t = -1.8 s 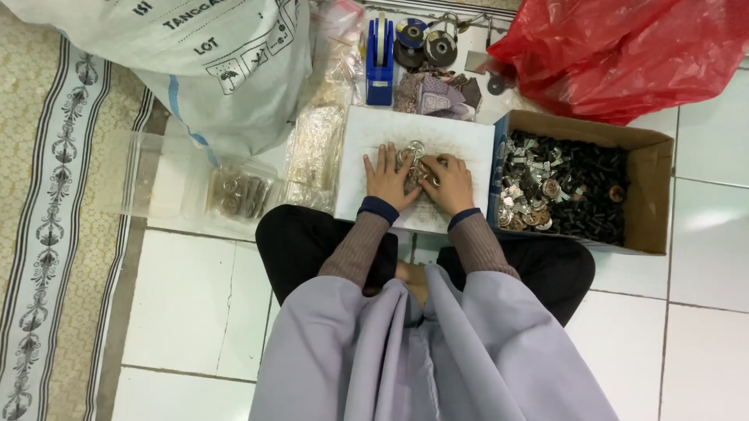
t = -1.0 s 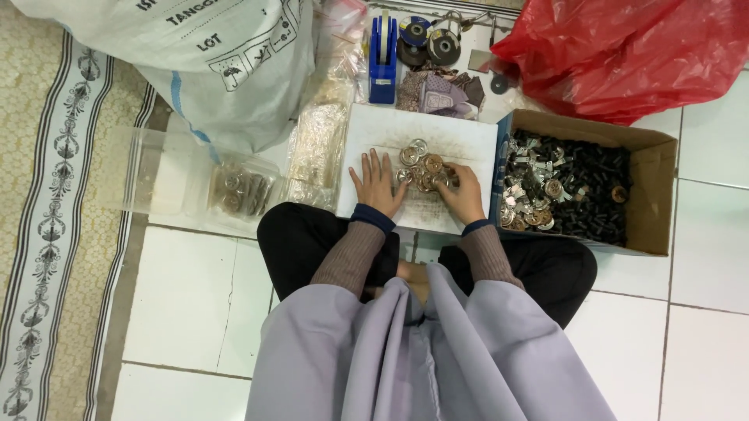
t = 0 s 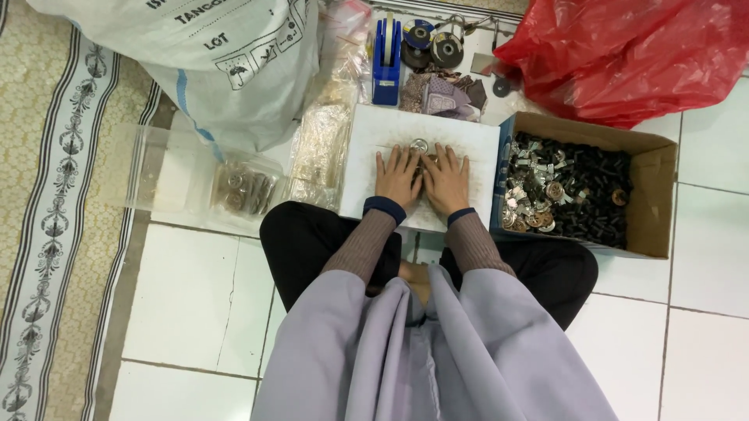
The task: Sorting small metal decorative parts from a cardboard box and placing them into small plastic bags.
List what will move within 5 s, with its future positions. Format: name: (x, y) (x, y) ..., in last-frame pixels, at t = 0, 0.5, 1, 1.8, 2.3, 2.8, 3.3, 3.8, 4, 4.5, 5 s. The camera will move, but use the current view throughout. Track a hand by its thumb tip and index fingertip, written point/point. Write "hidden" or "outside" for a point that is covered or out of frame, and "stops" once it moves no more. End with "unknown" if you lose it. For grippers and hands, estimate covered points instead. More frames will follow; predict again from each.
small clear plastic bag: hidden hidden (324, 139) (332, 125) (389, 114) (389, 137) (399, 157) (368, 144) (357, 135) (384, 140) (395, 144)
round metal ornament: hidden hidden hidden hidden hidden hidden hidden hidden hidden (435, 156) (408, 137)
left hand: (422, 174)/(419, 152) (396, 180)/(390, 170) (336, 166)/(316, 149) (347, 153)/(340, 153) (377, 171)/(374, 168) (392, 171)/(386, 184) (386, 193)/(384, 164) (346, 152)/(347, 148) (342, 150)/(338, 148) (362, 143)/(357, 141) (376, 136)/(369, 135)
right hand: (423, 171)/(421, 155) (421, 185)/(424, 165) (338, 154)/(332, 140) (335, 138)/(338, 130) (407, 151)/(413, 126) (393, 191)/(396, 185) (414, 173)/(416, 170) (429, 151)/(429, 143) (430, 165)/(433, 148) (437, 160)/(440, 155) (419, 139)/(425, 131)

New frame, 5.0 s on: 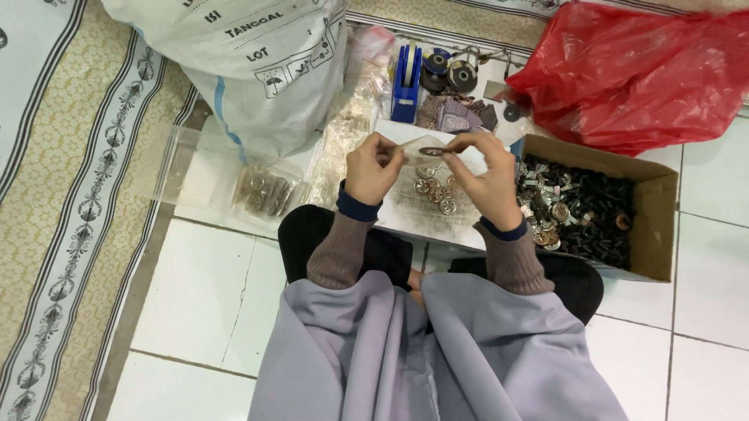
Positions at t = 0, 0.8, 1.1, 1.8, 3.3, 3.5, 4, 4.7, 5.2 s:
small clear plastic bag: (418, 158) (422, 163) (419, 160) (392, 123) (392, 161) (392, 160) (399, 162) (413, 171) (406, 179)
round metal ornament: hidden hidden hidden hidden (428, 155) (396, 158) hidden hidden hidden
left hand: (400, 150)/(393, 148) (403, 142)/(405, 140) (399, 133)/(400, 131) (365, 112)/(361, 115) (377, 131)/(373, 135) (381, 133)/(377, 138) (379, 142)/(378, 142) (387, 141)/(390, 138) (389, 151)/(390, 146)
right hand: (442, 153)/(449, 146) (453, 147)/(448, 146) (458, 142)/(451, 141) (473, 136)/(484, 116) (433, 155)/(447, 150) (398, 162)/(405, 161) (443, 148)/(441, 136) (431, 167)/(442, 157) (434, 180)/(442, 164)

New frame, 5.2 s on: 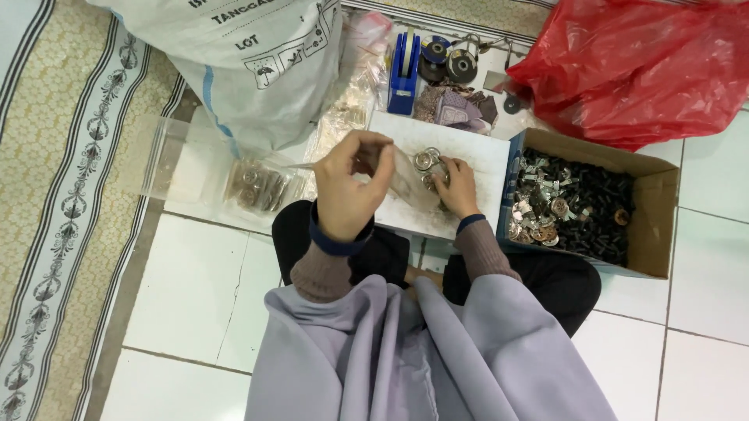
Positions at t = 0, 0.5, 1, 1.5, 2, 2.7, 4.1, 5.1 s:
small clear plastic bag: (407, 178) (394, 157) (401, 160) (408, 165) (411, 169) (411, 165) (385, 128) (404, 148)
round metal ornament: hidden (425, 158) (414, 144) (409, 154) (415, 148) (414, 156) hidden hidden
left hand: (389, 148)/(390, 143) (375, 123)/(375, 123) (390, 126)/(388, 127) (403, 135)/(400, 133) (411, 139)/(407, 141) (404, 130)/(400, 134) (373, 125)/(370, 127) (389, 140)/(388, 139)
right hand: (433, 174)/(441, 156) (423, 163)/(426, 160) (429, 143)/(430, 140) (415, 152)/(415, 150) (420, 148)/(419, 147) (422, 165)/(424, 147) (442, 187)/(457, 165) (446, 145)/(443, 142)

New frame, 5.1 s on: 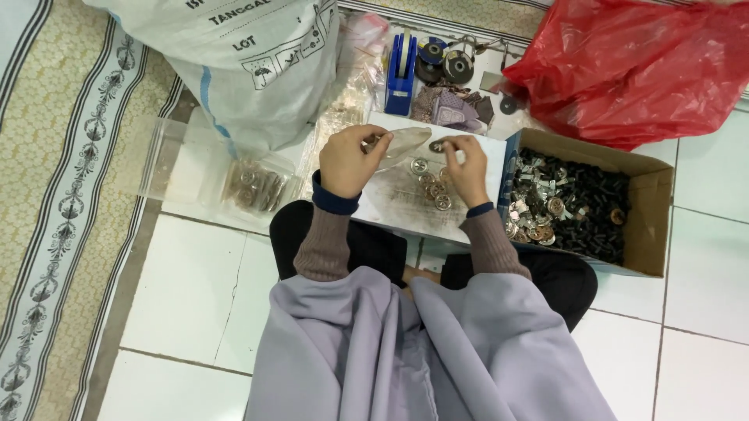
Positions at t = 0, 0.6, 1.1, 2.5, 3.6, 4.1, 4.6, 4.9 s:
small clear plastic bag: (404, 145) (412, 150) (390, 149) (419, 162) (418, 175) (415, 148) (420, 183) (430, 169)
round metal ornament: (426, 181) (426, 181) (426, 181) (426, 181) (452, 157) (467, 147) (435, 163) hidden
left hand: (389, 137)/(388, 136) (399, 134)/(398, 133) (374, 132)/(373, 133) (413, 147)/(413, 145) (410, 157)/(410, 153) (404, 152)/(402, 151) (420, 165)/(420, 161) (420, 157)/(422, 153)
right hand: (446, 143)/(442, 140) (453, 133)/(450, 118) (421, 178)/(429, 159) (440, 144)/(428, 135) (444, 155)/(446, 149) (480, 146)/(486, 141) (447, 155)/(444, 154) (463, 151)/(457, 137)

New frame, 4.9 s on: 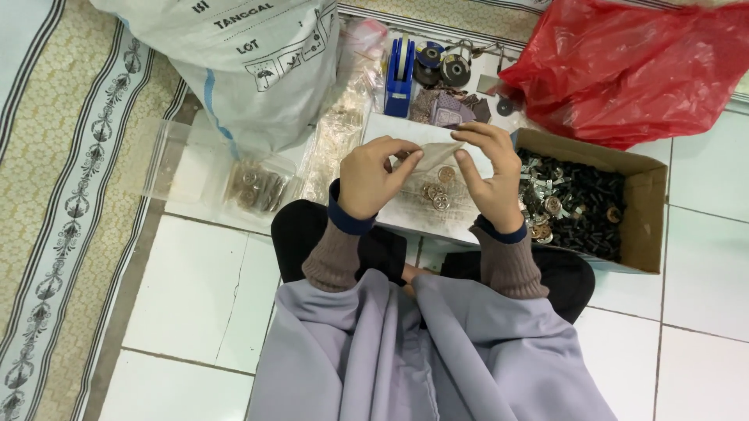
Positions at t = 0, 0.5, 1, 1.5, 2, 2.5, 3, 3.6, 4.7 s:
small clear plastic bag: (427, 166) (416, 148) (409, 139) (416, 141) (408, 139) (411, 172) (417, 168) (461, 145) (457, 165)
round copper ornament: (446, 174) (445, 173) (446, 178) (448, 179) (457, 153) (424, 154) hidden hidden hidden
left hand: (417, 154)/(419, 150) (399, 144)/(400, 143) (398, 134)/(396, 130) (403, 130)/(402, 127) (394, 130)/(394, 126) (420, 152)/(422, 146) (408, 140)/(409, 137) (449, 197)/(452, 187) (431, 208)/(433, 146)
right hand: (458, 147)/(453, 134) (443, 177)/(447, 161) (441, 184)/(451, 170) (440, 186)/(455, 173) (459, 156)/(460, 149) (435, 157)/(424, 153) (425, 179)/(427, 157) (496, 124)/(494, 119) (488, 164)/(493, 152)

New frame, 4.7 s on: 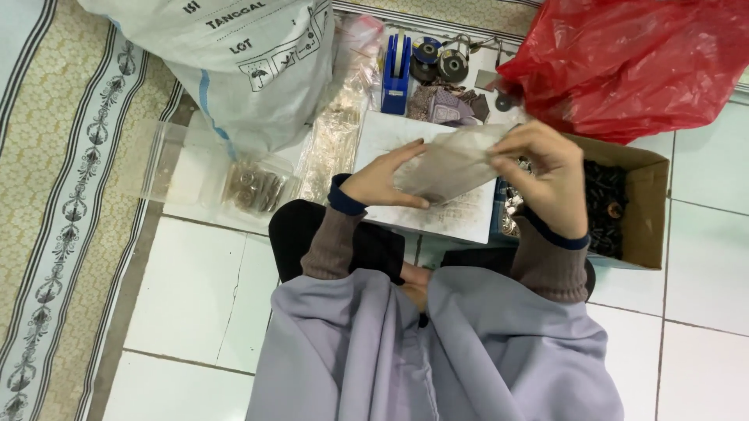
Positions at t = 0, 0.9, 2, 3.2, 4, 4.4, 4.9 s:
small clear plastic bag: (454, 164) (377, 144) (407, 189) (401, 165) (403, 131) (413, 183) (424, 192)
round metal ornament: hidden (441, 193) (423, 159) hidden hidden hidden hidden
round metal ornament: hidden hidden hidden (435, 188) (444, 187) (461, 164) (448, 189)
left hand: (429, 207)/(430, 144) (359, 144)/(359, 147) (404, 166)/(403, 159) (405, 141)/(403, 134) (389, 119)/(386, 118) (401, 149)/(400, 144) (424, 173)/(423, 169)
right hand: (485, 162)/(490, 150) (435, 198)/(448, 187) (432, 160)/(432, 151) (426, 196)/(439, 178) (438, 188)/(441, 178) (464, 163)/(467, 154) (453, 189)/(464, 182)

